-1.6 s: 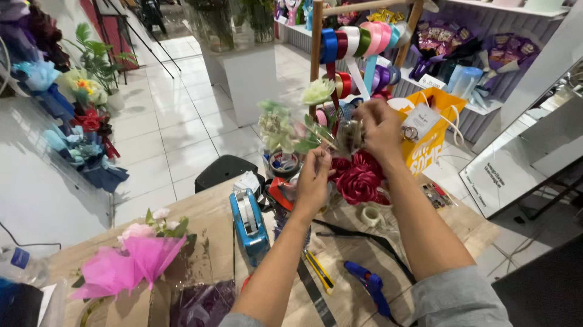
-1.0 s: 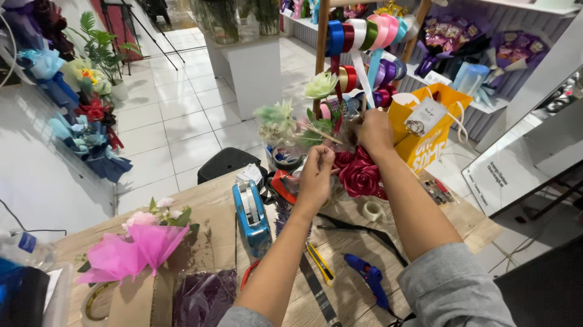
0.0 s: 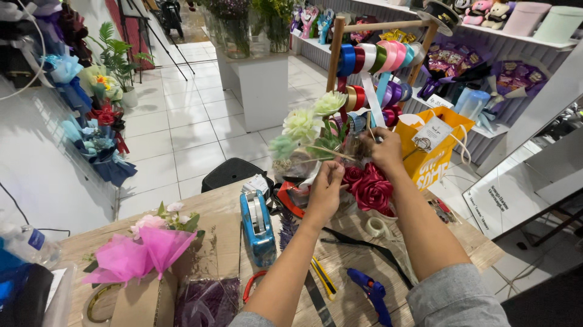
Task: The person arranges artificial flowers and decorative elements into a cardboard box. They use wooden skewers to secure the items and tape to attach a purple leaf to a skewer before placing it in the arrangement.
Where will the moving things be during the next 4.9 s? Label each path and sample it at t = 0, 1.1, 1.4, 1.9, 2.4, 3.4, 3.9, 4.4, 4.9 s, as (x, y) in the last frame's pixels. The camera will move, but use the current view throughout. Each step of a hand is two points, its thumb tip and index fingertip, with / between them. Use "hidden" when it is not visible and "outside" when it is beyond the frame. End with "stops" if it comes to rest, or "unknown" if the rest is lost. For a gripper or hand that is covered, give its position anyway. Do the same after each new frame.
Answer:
clear plastic bag of skewers: (323, 152) (321, 202) stops
bunch of wooden skewers: (372, 134) (244, 287) (203, 314) (192, 323) (200, 310) stops
single wooden skewer: hidden hidden hidden hidden (179, 322) (222, 300) (227, 291) (229, 292) (232, 295)
left hand: (340, 168)/(341, 172) (198, 291)/(200, 292) (176, 321)/(181, 319) (185, 297)/(192, 296) (178, 304)/(183, 303) (183, 307)/(185, 306) (194, 311)/(194, 307) (197, 311)/(199, 308) (202, 314)/(204, 306)
right hand: (361, 135)/(364, 131) outside outside outside (195, 325)/(191, 323) (221, 305)/(218, 299) (223, 300)/(219, 294) (219, 303)/(221, 295) (214, 299)/(216, 295)

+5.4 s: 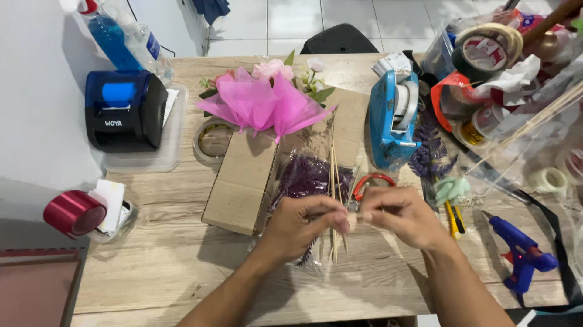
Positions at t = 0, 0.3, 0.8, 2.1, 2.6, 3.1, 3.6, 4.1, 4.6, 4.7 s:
single wooden skewer: (353, 213) (345, 194) (322, 205) (348, 222) (356, 226) (349, 225) (341, 225) (342, 227) (331, 211) (330, 209)
left hand: (344, 216)/(348, 213) (339, 203)/(343, 198) (333, 194)/(333, 192) (347, 208)/(347, 202) (348, 209)/(349, 207) (336, 200)/(335, 194) (334, 201)/(332, 193) (337, 205)/(335, 197) (326, 192)/(324, 189) (324, 193)/(323, 189)
right hand: (358, 211)/(352, 213) (361, 187)/(357, 188) (406, 172)/(402, 163) (412, 133)/(409, 136) (412, 139)/(408, 150) (416, 153)/(416, 161) (362, 203)/(358, 194) (345, 216)/(340, 181) (331, 196)/(338, 197) (333, 195)/(335, 195)

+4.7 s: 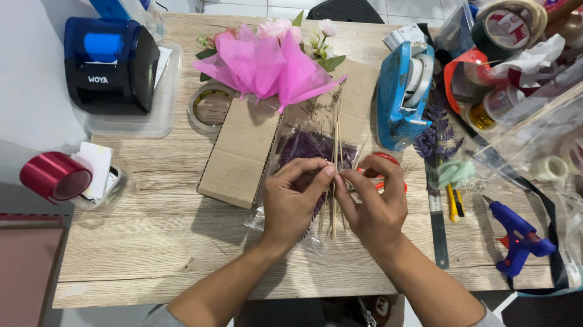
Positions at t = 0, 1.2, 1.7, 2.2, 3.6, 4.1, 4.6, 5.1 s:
cardboard box with flowers and pink wrap: (250, 118) (250, 118) (250, 118) (250, 118) (272, 100) (328, 140) (324, 141) (329, 147)
single wooden skewer: (336, 186) (329, 180) (350, 190) (348, 177) (399, 146) (388, 153) (422, 114) (395, 86)
left hand: (332, 168)/(331, 164) (333, 167)/(332, 165) (341, 174)/(339, 174) (340, 173)/(326, 146) (276, 157)/(245, 97) (334, 183)/(305, 133) (342, 185)/(308, 131) (343, 195)/(310, 139)
right hand: (340, 172)/(343, 172) (341, 176)/(338, 177) (352, 179)/(347, 182) (343, 179)/(341, 178) (404, 147)/(395, 138) (392, 162)/(386, 158) (450, 80)/(450, 79) (413, 62)/(404, 62)

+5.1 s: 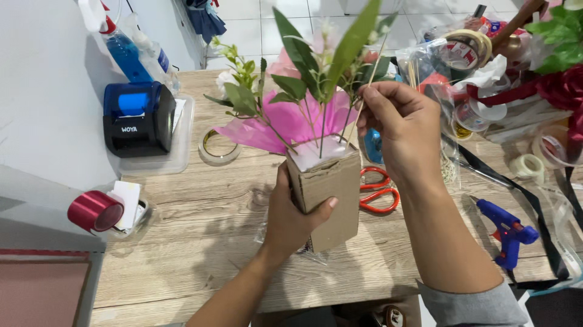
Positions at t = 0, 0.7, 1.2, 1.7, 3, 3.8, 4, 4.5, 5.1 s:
cardboard box with flowers and pink wrap: (319, 163) (320, 162) (315, 162) (286, 149) (240, 148) stops
bunch of wooden skewers: (333, 193) (333, 193) (333, 193) (333, 193) (328, 196) (343, 201) stops
single wooden skewer: (360, 109) (352, 125) (333, 135) hidden hidden hidden hidden hidden hidden
thin dried brown sprig: hidden hidden hidden hidden (302, 154) (318, 146) (302, 149) (319, 152) (302, 154)
left hand: (333, 200)/(302, 158) (336, 200)/(302, 158) (333, 193)/(298, 155) (299, 175)/(274, 151) (329, 187)/(327, 181) (322, 174)/(324, 175) (311, 171)/(315, 172) (333, 177)/(332, 175) (311, 170)/(307, 167)
right hand: (369, 90)/(363, 91) (355, 113)/(353, 118) (335, 125)/(329, 125) (349, 123)/(344, 115) (323, 166)/(327, 163) (328, 186)/(331, 180) (329, 192)/(332, 184) (330, 185)/(330, 183) (322, 217)/(321, 211)

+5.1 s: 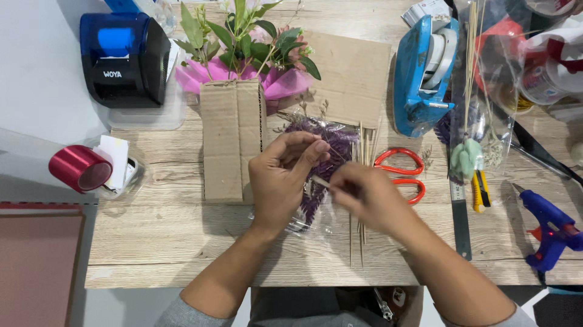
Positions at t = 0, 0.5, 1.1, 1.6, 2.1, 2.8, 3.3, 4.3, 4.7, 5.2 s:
thin dried brown sprig: (314, 123) (314, 121) (322, 123) (326, 126) (329, 127) (333, 126) (329, 142) (303, 135) (304, 134) (309, 130)
single wooden skewer: hidden hidden (369, 182) (344, 152) (356, 162) (377, 150) (360, 151) (345, 156) (350, 161) (362, 182)
left hand: (324, 144)/(320, 139) (338, 149)/(334, 145) (342, 156)/(339, 151) (348, 156)/(345, 153) (340, 155)/(337, 157) (337, 152)/(337, 151) (344, 162)/(344, 163) (339, 147)/(339, 144) (347, 153)/(344, 143) (351, 157)/(352, 151)
right hand: (331, 196)/(331, 188) (367, 163)/(374, 161) (369, 156)/(373, 156) (360, 171)/(349, 171) (359, 164)/(353, 157) (370, 150)/(367, 147) (375, 145)/(373, 146) (349, 162)/(349, 153) (350, 160)/(348, 158) (439, 93)/(437, 97)

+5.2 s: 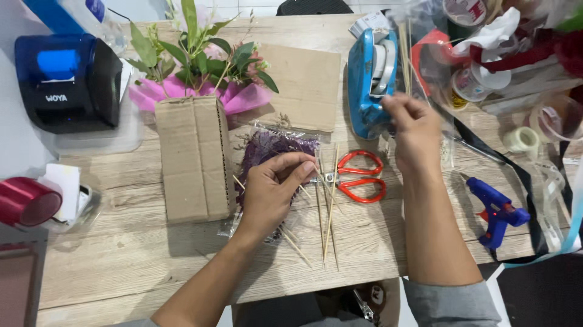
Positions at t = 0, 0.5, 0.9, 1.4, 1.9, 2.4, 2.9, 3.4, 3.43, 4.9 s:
right hand: (385, 98)/(384, 101) (400, 117)/(404, 124) (399, 118)/(401, 124) (386, 107)/(383, 109) (390, 122)/(392, 129) (388, 122)/(388, 137) (387, 122)/(391, 139) (395, 120)/(400, 140) (393, 120)/(397, 140) (383, 116)/(391, 144)

